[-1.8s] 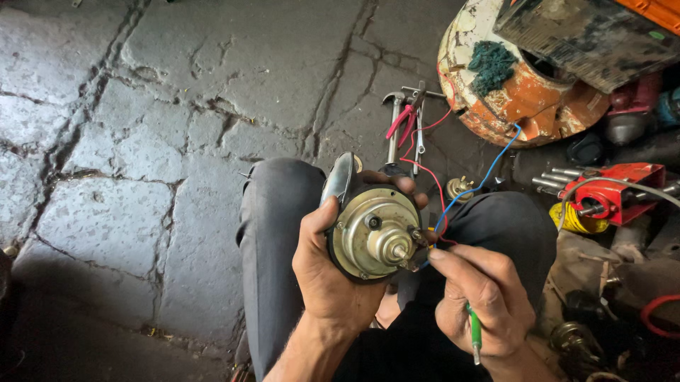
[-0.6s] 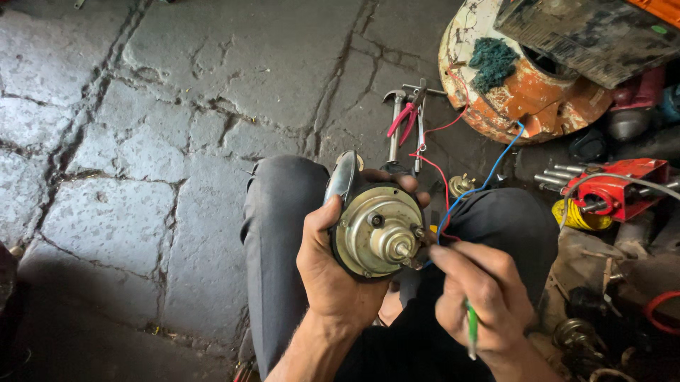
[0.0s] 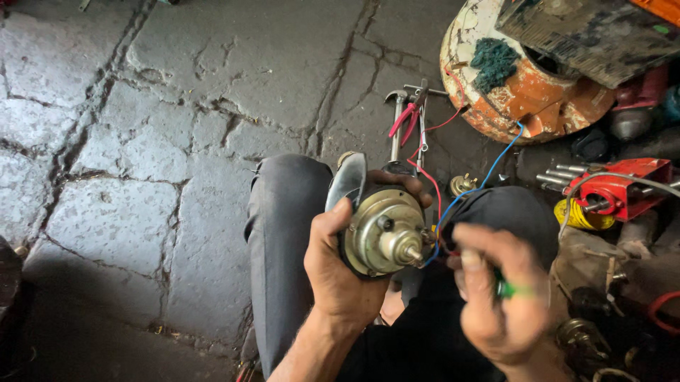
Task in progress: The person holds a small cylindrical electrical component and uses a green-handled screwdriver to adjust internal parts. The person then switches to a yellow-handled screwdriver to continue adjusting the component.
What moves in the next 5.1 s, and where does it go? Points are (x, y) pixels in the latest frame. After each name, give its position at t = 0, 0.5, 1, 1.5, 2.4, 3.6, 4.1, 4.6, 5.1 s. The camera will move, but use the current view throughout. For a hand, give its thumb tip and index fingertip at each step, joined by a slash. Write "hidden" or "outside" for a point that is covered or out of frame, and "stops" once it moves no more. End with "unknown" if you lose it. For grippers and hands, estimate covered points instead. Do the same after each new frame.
green-handled screwdriver: (506, 288) (532, 260) (444, 261) (439, 257) (438, 261) (461, 253) stops
red wire: (437, 189) (437, 211) (447, 209) (449, 208) (436, 217) (450, 193) stops
left hand: (339, 204)/(389, 182) (352, 212)/(397, 203) (355, 218)/(396, 193) (358, 219)/(397, 193) (369, 229)/(390, 193) (349, 212)/(388, 188) stops
right hand: (473, 248)/(472, 228) (528, 277)/(493, 221) (455, 292)/(454, 247) (454, 287)/(458, 245) (458, 257)/(438, 291) (441, 263)/(454, 237) (443, 265)/(456, 241) (442, 265)/(450, 239) (440, 265)/(449, 240)

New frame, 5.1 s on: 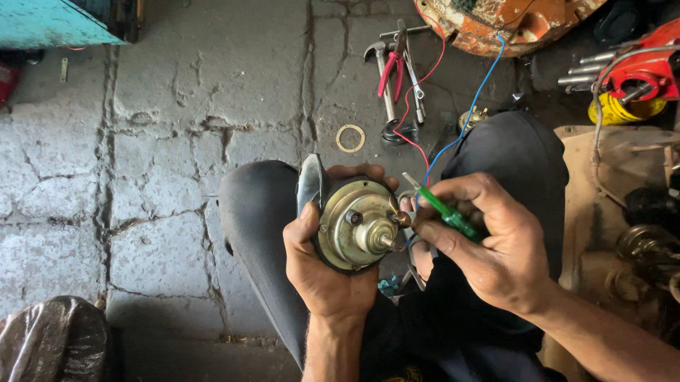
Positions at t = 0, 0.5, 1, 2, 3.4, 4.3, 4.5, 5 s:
green-handled screwdriver: (446, 212) (441, 239) (415, 235) (422, 233) (431, 229) (413, 228) (408, 229) (432, 223)
red wire: (416, 147) (418, 159) (418, 164) (435, 176) (411, 157) (414, 147) (413, 141) (433, 148)
left hand: (307, 211)/(346, 170) (318, 216)/(355, 172) (321, 216)/(360, 174) (337, 219)/(361, 180) (352, 207)/(379, 185) (349, 213)/(368, 180) (346, 213)/(365, 182) (325, 203)/(359, 173)
right hand: (426, 230)/(429, 201) (448, 268)/(453, 221) (440, 263)/(440, 227) (459, 246)/(451, 231) (445, 252)/(444, 226) (426, 244)/(429, 249) (424, 236)/(444, 257) (448, 238)/(431, 252)

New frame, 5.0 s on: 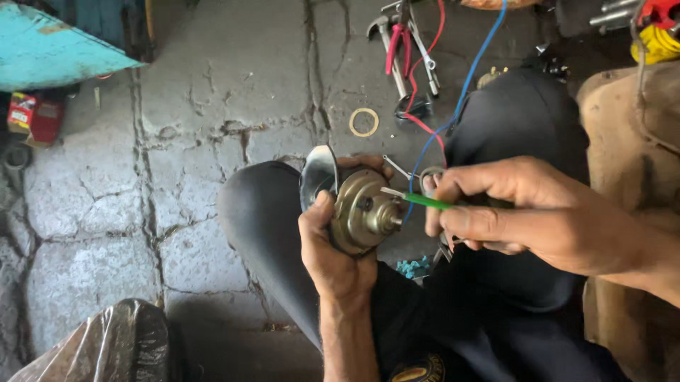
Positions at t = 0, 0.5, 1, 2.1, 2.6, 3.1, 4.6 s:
round metal vehicle horn: (355, 208) (354, 209) (351, 208) (337, 213) (339, 213) (349, 216) (360, 208)
green-handled screwdriver: (431, 203) (411, 216) (423, 221) (393, 219) (401, 215) (427, 185) (419, 209)
red wire: (423, 125) (418, 137) (418, 137) (437, 157) (427, 143) (420, 129) (423, 118)
left hand: (320, 195)/(354, 161) (322, 196)/(364, 162) (329, 210)/(354, 165) (330, 221)/(338, 175) (334, 218)/(337, 174) (321, 205)/(356, 173) (341, 200)/(370, 171)
right hand: (447, 216)/(434, 232) (431, 219)/(415, 242) (445, 210)/(428, 250) (443, 228)/(420, 197) (415, 232)/(438, 252) (463, 199)/(467, 218) (436, 207)/(446, 237)

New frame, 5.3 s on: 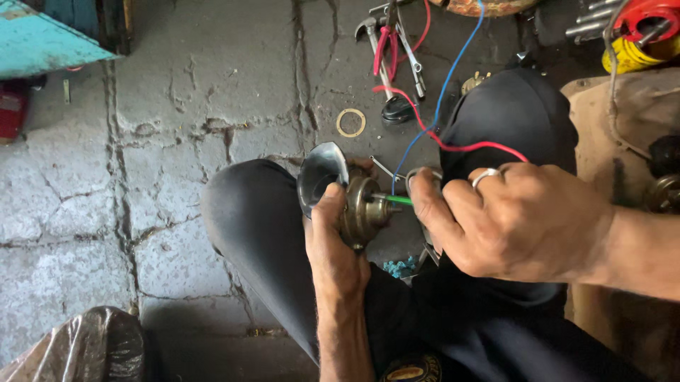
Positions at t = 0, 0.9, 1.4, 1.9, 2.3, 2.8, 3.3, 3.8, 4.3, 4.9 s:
round metal vehicle horn: (350, 204) (349, 206) (352, 204) (352, 202) (354, 210) stops
green-handled screwdriver: (401, 199) (398, 201) (403, 201) (399, 197) (462, 162) (436, 191) (425, 190) (422, 188) (421, 187) (466, 212)
red wire: (437, 140) (440, 136) (421, 126) (455, 108) (410, 110) (390, 122) (414, 110) (402, 116) (409, 114) (421, 118)
left hand: (332, 186)/(355, 166) (331, 196)/(357, 167) (331, 195)/(360, 166) (328, 188)/(360, 166) (314, 195)/(356, 161) (312, 194)/(360, 161) (317, 198)/(358, 161) (321, 200)/(358, 160) (319, 200)/(357, 164) (312, 199)/(359, 163)
right hand: (451, 211)/(432, 173) (445, 214)/(437, 185) (423, 203)/(436, 243) (450, 211)/(435, 174) (453, 200)/(437, 171) (435, 228)/(423, 184) (422, 223)/(400, 184) (419, 219)/(397, 186) (420, 218)/(400, 187) (452, 221)/(443, 204)

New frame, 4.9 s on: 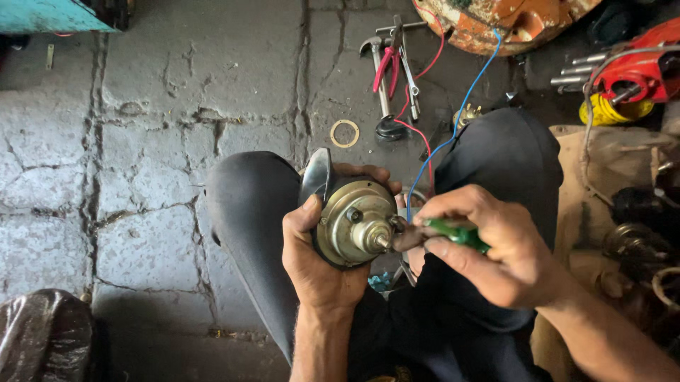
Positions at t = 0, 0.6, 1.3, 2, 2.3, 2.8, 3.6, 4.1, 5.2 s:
green-handled screwdriver: (455, 232) (454, 216) (443, 204) (441, 210) (444, 210) (462, 220) (444, 235) (450, 234) (410, 224)
red wire: (423, 138) (405, 136) (402, 139) (405, 139) (405, 140) (416, 142) (410, 151) (411, 151) (431, 179)
left hand: (309, 201)/(359, 172) (310, 194)/(365, 170) (310, 198)/(364, 171) (312, 199)/(366, 172) (312, 197)/(367, 173) (323, 201)/(370, 174) (338, 209)/(370, 177) stops
right hand: (440, 240)/(433, 222) (425, 222)/(426, 209) (413, 221)/(415, 212) (412, 226)/(413, 218) (415, 227)/(415, 218) (431, 227)/(431, 213) (448, 250)/(445, 232) (442, 249)/(440, 231) (437, 228)/(433, 203)

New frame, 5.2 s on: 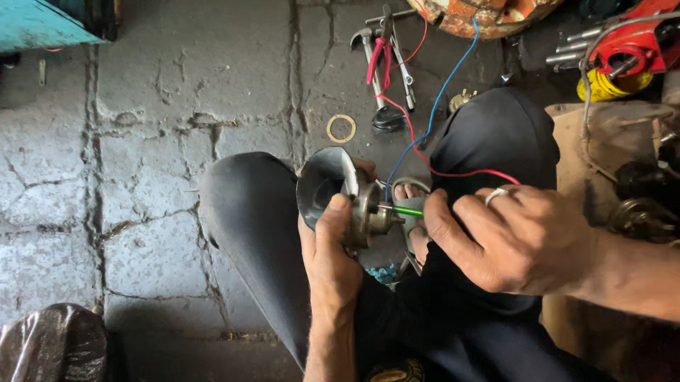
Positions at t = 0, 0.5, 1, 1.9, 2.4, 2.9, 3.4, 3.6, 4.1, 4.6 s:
green-handled screwdriver: (411, 212) (444, 188) (419, 194) (415, 200) (421, 199) (435, 223) (443, 221) (442, 222) (451, 228) (408, 213)
red wire: (429, 166) (411, 130) (394, 127) (402, 125) (413, 121) (422, 134) (415, 141) (414, 140) (419, 138) (425, 161)
left hand: (340, 200)/(355, 168) (311, 196)/(356, 167) (309, 194)/(355, 160) (307, 199)/(351, 165) (312, 197)/(355, 164) (332, 201)/(363, 165) (349, 200)/(365, 168) (345, 203)/(364, 168) (349, 206)/(353, 170) (342, 205)/(353, 175)
right hand: (439, 214)/(433, 190) (459, 216)/(433, 196) (422, 221)/(419, 170) (413, 225)/(415, 180) (414, 222)/(418, 180) (450, 237)/(444, 224) (440, 234)/(442, 220) (434, 233)/(438, 218) (449, 204)/(418, 215) (450, 234)/(439, 201)

